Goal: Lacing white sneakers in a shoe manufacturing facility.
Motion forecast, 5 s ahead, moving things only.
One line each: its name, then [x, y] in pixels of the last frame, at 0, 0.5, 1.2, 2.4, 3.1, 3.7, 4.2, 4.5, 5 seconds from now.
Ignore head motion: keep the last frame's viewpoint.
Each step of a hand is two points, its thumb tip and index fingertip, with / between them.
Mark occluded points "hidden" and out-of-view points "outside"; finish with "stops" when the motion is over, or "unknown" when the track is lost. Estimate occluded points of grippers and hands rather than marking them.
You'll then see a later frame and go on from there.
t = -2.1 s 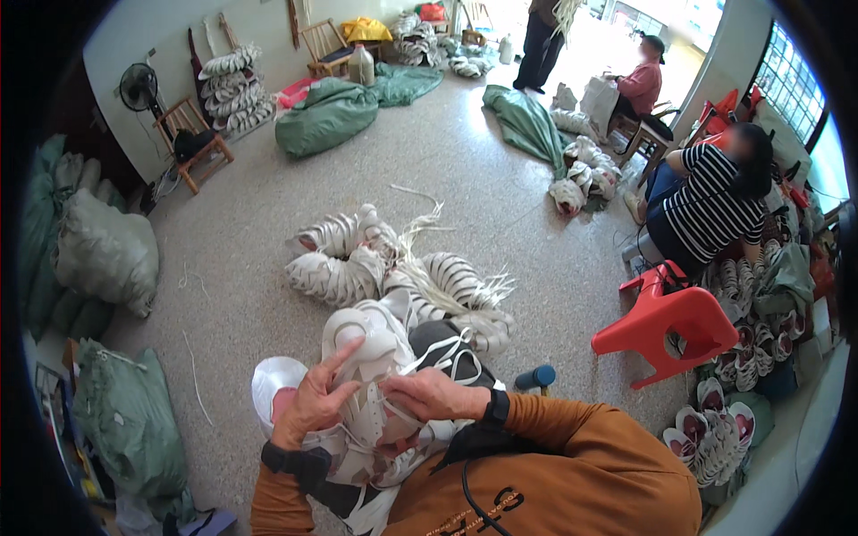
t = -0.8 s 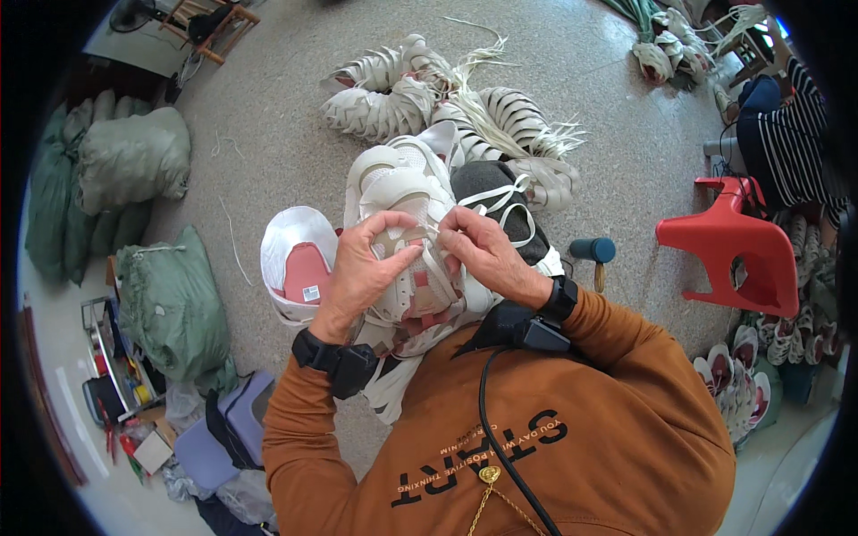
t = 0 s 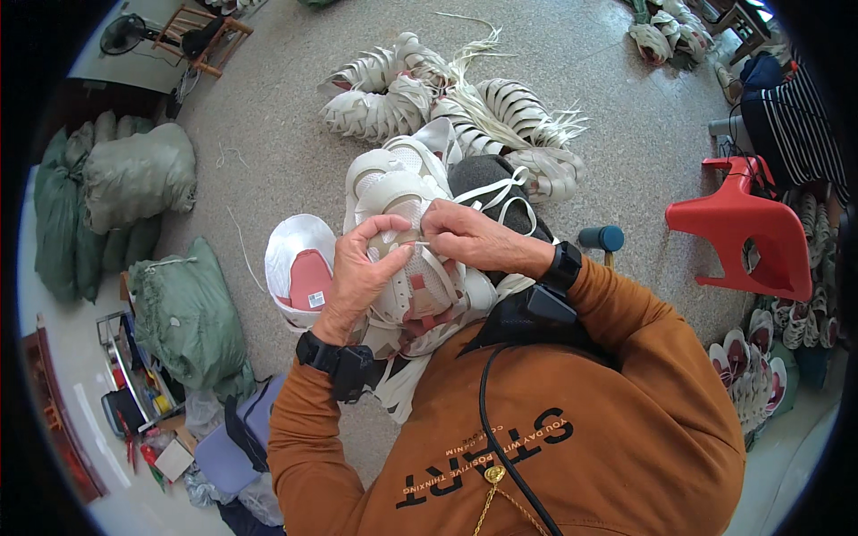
white and pink sneaker upper: [409, 257] [409, 254] [408, 254] [408, 251] [403, 252] [410, 245] [397, 246] [397, 247] [400, 240]
flat white shoelace: [472, 201] [474, 203] [470, 203] [420, 237] [397, 241] [409, 223] [126, 400] [377, 226] [398, 142]
left hand: [410, 248]/[406, 227] [410, 246]/[410, 227] [408, 246]/[411, 228] [399, 226]/[416, 210] [409, 260]/[395, 245] [397, 229]/[398, 220] unknown
right hand: [435, 243]/[436, 246] [436, 243]/[435, 245] [431, 243]/[431, 245] [429, 237]/[427, 232] [397, 231]/[394, 224] [422, 223]/[411, 214] [397, 235]/[389, 219] [401, 221]/[393, 211] outside

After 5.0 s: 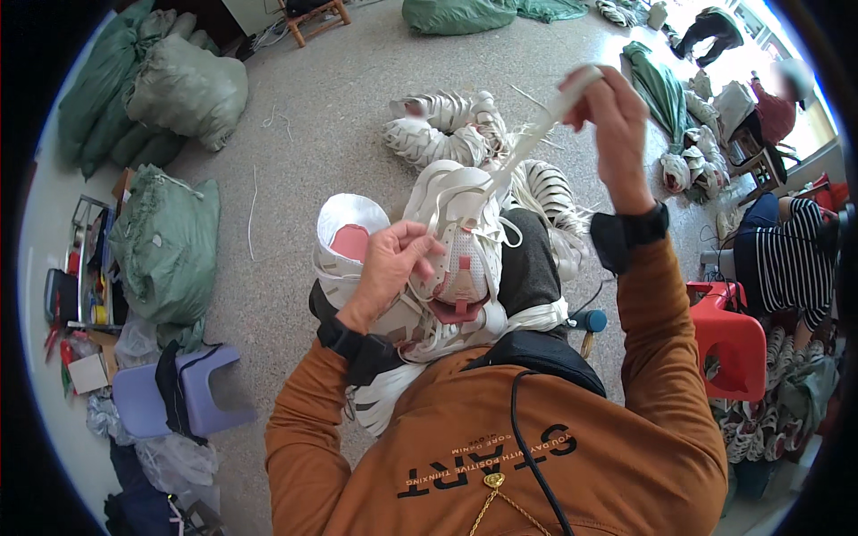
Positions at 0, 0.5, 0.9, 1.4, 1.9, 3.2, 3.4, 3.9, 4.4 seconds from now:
flat white shoelace: [509, 163] [492, 228] [480, 226] [479, 225] [497, 229] [449, 270] [463, 226] [501, 229] [501, 229]
left hand: [432, 238]/[435, 235] [445, 215]/[446, 214] [444, 223]/[446, 226] [444, 223]/[442, 223] [440, 251]/[443, 223] [437, 241]/[433, 239] [436, 238]/[431, 236] [448, 262]/[446, 252] [471, 263]/[476, 254]
right hand: [591, 77]/[569, 75] [565, 224]/[562, 221] [518, 238]/[514, 235] [504, 249]/[497, 242] [456, 282]/[454, 261] [458, 346]/[466, 343] [478, 262]/[474, 279] [606, 163]/[582, 186] [551, 196]/[540, 196]

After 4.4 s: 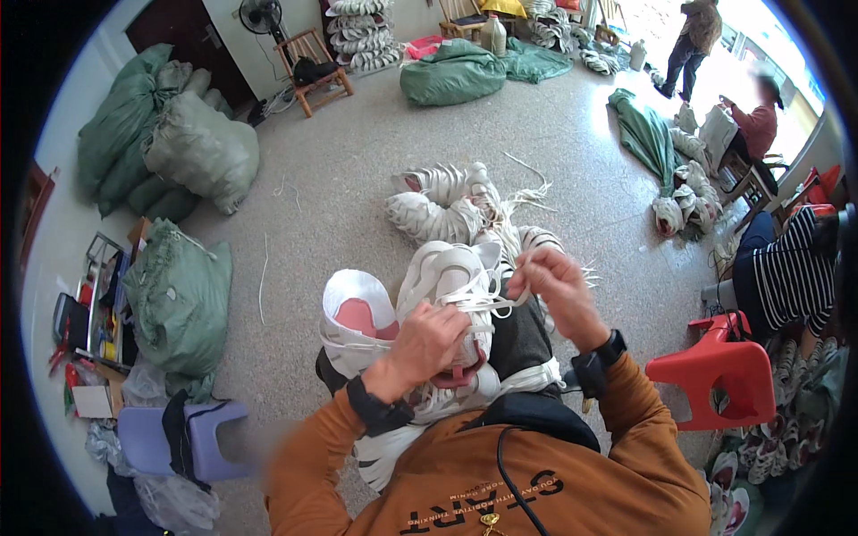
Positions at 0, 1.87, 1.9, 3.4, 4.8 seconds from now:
flat white shoelace: [485, 300] [423, 324] [421, 325] [413, 428] [441, 309]
left hand: [461, 331]/[465, 323] [418, 331]/[418, 322] [413, 330]/[414, 321] [475, 320]/[423, 281] [476, 362]/[476, 352]
right hand: [528, 266]/[519, 267] [435, 319]/[430, 313] [431, 320]/[426, 314] outside [483, 305]/[488, 301]

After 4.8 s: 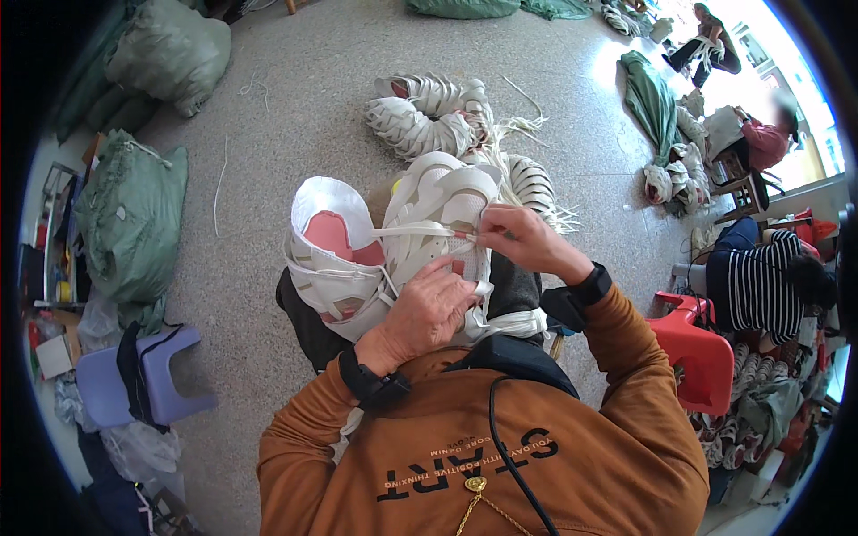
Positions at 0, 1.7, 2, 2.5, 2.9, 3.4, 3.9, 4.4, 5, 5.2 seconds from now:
white and pink sneaker upper: [441, 239] [457, 241] [446, 242] [444, 246] [444, 256] [466, 274] [435, 261] [427, 257] [422, 260] [419, 263]
flat white shoelace: [436, 234] [478, 253] [475, 269] [474, 285] [452, 346] [462, 337] [460, 288] [461, 287] stops
left hand: [472, 303]/[473, 291] [487, 341]/[488, 331] [465, 316]/[455, 317] [476, 327]/[476, 342] [417, 391]/[432, 413] [460, 396]/[467, 406] [451, 337]/[454, 327] [459, 325]/[458, 317] [466, 326]/[465, 321] [468, 326]/[467, 319]
right hand: [484, 237]/[490, 233] [500, 242]/[498, 232] [482, 256]/[485, 250] [439, 200]/[451, 186] [429, 197]/[446, 185] [476, 201]/[474, 179] [475, 248]/[467, 236] [469, 249]/[456, 241] [461, 243]/[458, 231] [452, 240]/[448, 230]

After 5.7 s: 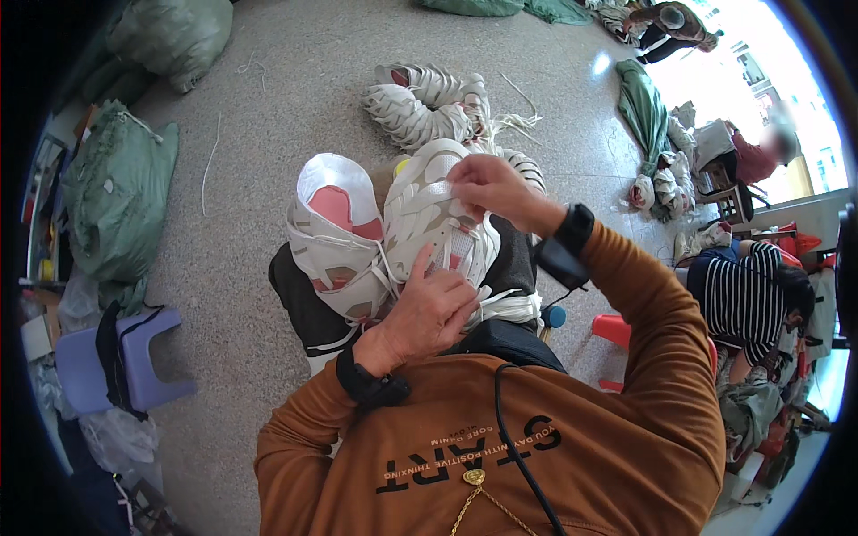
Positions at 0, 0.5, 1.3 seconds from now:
white and pink sneaker upper: [440, 228] [457, 225] [515, 241]
flat white shoelace: [463, 261] [469, 291] [493, 294]
left hand: [470, 306]/[471, 300] [466, 319]/[480, 344] [473, 367]/[481, 371]
right hand: [453, 201]/[447, 199] [453, 172]/[462, 164] [519, 229]/[512, 229]

